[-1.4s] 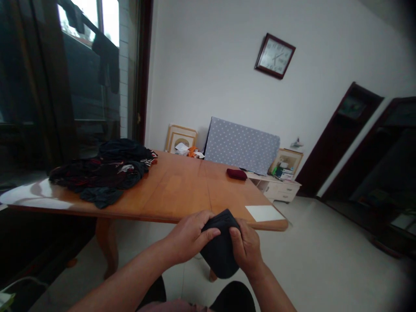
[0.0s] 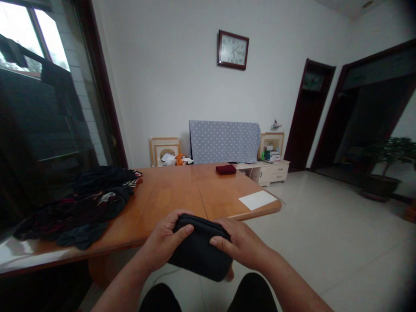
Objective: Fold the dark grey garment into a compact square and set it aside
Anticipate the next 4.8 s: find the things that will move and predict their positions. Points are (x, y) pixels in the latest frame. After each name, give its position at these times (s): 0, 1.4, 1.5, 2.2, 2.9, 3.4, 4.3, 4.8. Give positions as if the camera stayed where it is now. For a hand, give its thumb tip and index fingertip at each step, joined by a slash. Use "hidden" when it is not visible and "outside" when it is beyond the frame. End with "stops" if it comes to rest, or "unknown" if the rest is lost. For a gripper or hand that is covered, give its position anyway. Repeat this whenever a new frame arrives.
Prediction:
folded dark grey garment: (200, 248) (202, 237) (202, 238) (204, 242) (202, 241) (200, 241) (202, 222) (201, 236)
left hand: (192, 226)/(193, 219) (194, 241)/(197, 233) (195, 242)/(196, 235) (208, 253)/(208, 248) (202, 250)/(201, 245) (200, 250)/(200, 247) (197, 233)/(194, 231) (198, 237)/(203, 231)
right hand: (213, 242)/(212, 232) (211, 256)/(226, 200) (211, 254)/(219, 206) (206, 249)/(207, 231) (208, 242)/(212, 240) (212, 236)/(209, 228) (201, 228)/(206, 235) (208, 230)/(207, 234)

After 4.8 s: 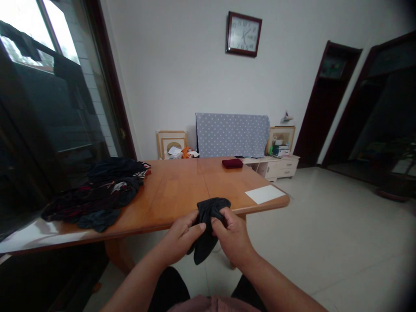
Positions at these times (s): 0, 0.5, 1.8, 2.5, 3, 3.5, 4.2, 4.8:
folded dark grey garment: (209, 225) (208, 227) (211, 230) (206, 227) (207, 238) (196, 212) (203, 196) (209, 194)
left hand: (206, 226)/(210, 221) (206, 227)/(207, 221) (209, 230)/(210, 227) (200, 221)/(205, 208) (200, 214)/(204, 205) (182, 200)/(184, 199) (190, 194)/(187, 192) (194, 187)/(194, 185)
right hand: (215, 220)/(214, 224) (214, 222)/(216, 227) (214, 224)/(217, 230) (226, 216)/(235, 199) (224, 211)/(222, 209) (210, 219)/(210, 216) (214, 192)/(217, 186) (224, 184)/(224, 182)

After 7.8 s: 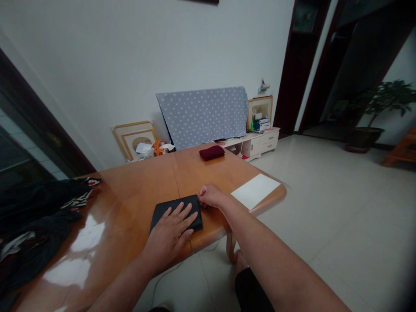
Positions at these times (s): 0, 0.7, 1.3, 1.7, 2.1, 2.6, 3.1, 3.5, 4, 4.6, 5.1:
left hand: (191, 232)/(198, 215) (193, 240)/(197, 218) (166, 210)/(170, 197) (171, 220)/(171, 205) (172, 220)/(171, 206) (160, 220)/(161, 205) (134, 243)/(141, 227) (172, 237)/(176, 217) (175, 240)/(181, 221) (178, 243)/(179, 220) (138, 229)/(144, 227)
right hand: (200, 203)/(201, 204) (202, 192)/(202, 197) (175, 196)/(180, 195) (177, 212)/(185, 197) (177, 213)/(185, 197) (177, 212)/(188, 196) (191, 220)/(194, 207) (200, 217)/(200, 209) unknown

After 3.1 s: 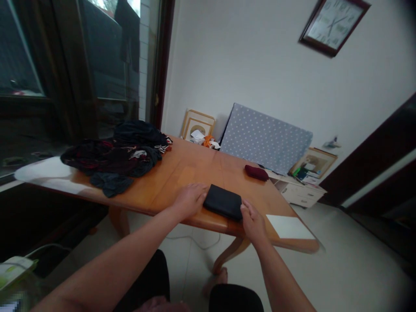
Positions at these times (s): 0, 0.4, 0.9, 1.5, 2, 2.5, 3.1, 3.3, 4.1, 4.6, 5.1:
left hand: (206, 195)/(208, 189) (226, 209)/(232, 199) (225, 212)/(231, 203) (227, 215)/(231, 202) (202, 189)/(204, 190) (207, 190)/(205, 191) (207, 189)/(209, 191) (208, 187)/(209, 190) (212, 185)/(213, 186) (210, 184)/(211, 184) (238, 200)/(236, 191)

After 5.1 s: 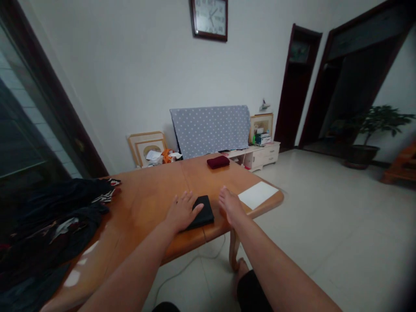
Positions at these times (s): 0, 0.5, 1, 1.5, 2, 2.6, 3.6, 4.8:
left hand: (202, 207)/(199, 197) (203, 212)/(200, 196) (203, 214)/(201, 196) (204, 215)/(202, 197) unknown

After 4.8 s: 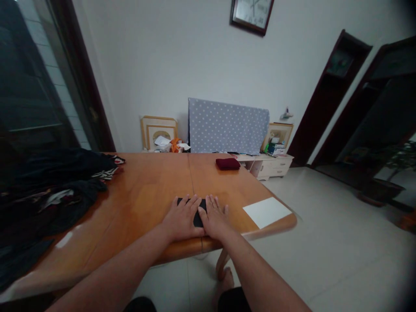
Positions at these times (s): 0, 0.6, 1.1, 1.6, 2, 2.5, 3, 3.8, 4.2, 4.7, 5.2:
folded dark grey garment: (198, 213) (198, 213) (198, 213) (198, 213) (198, 213) (198, 213) (191, 217) (190, 215) (193, 210) (196, 206) (209, 200)
left hand: (206, 232)/(202, 201) (165, 206)/(165, 196) (186, 222)/(186, 205) (185, 223)/(186, 205) (185, 222)/(185, 206) (181, 191)/(180, 193) (190, 196)/(184, 201) (184, 210)/(188, 203) (183, 203)/(187, 194) (189, 195)/(189, 194) (201, 198)/(200, 200)
right hand: (201, 208)/(207, 197) (205, 203)/(211, 194) (194, 216)/(202, 201) unknown

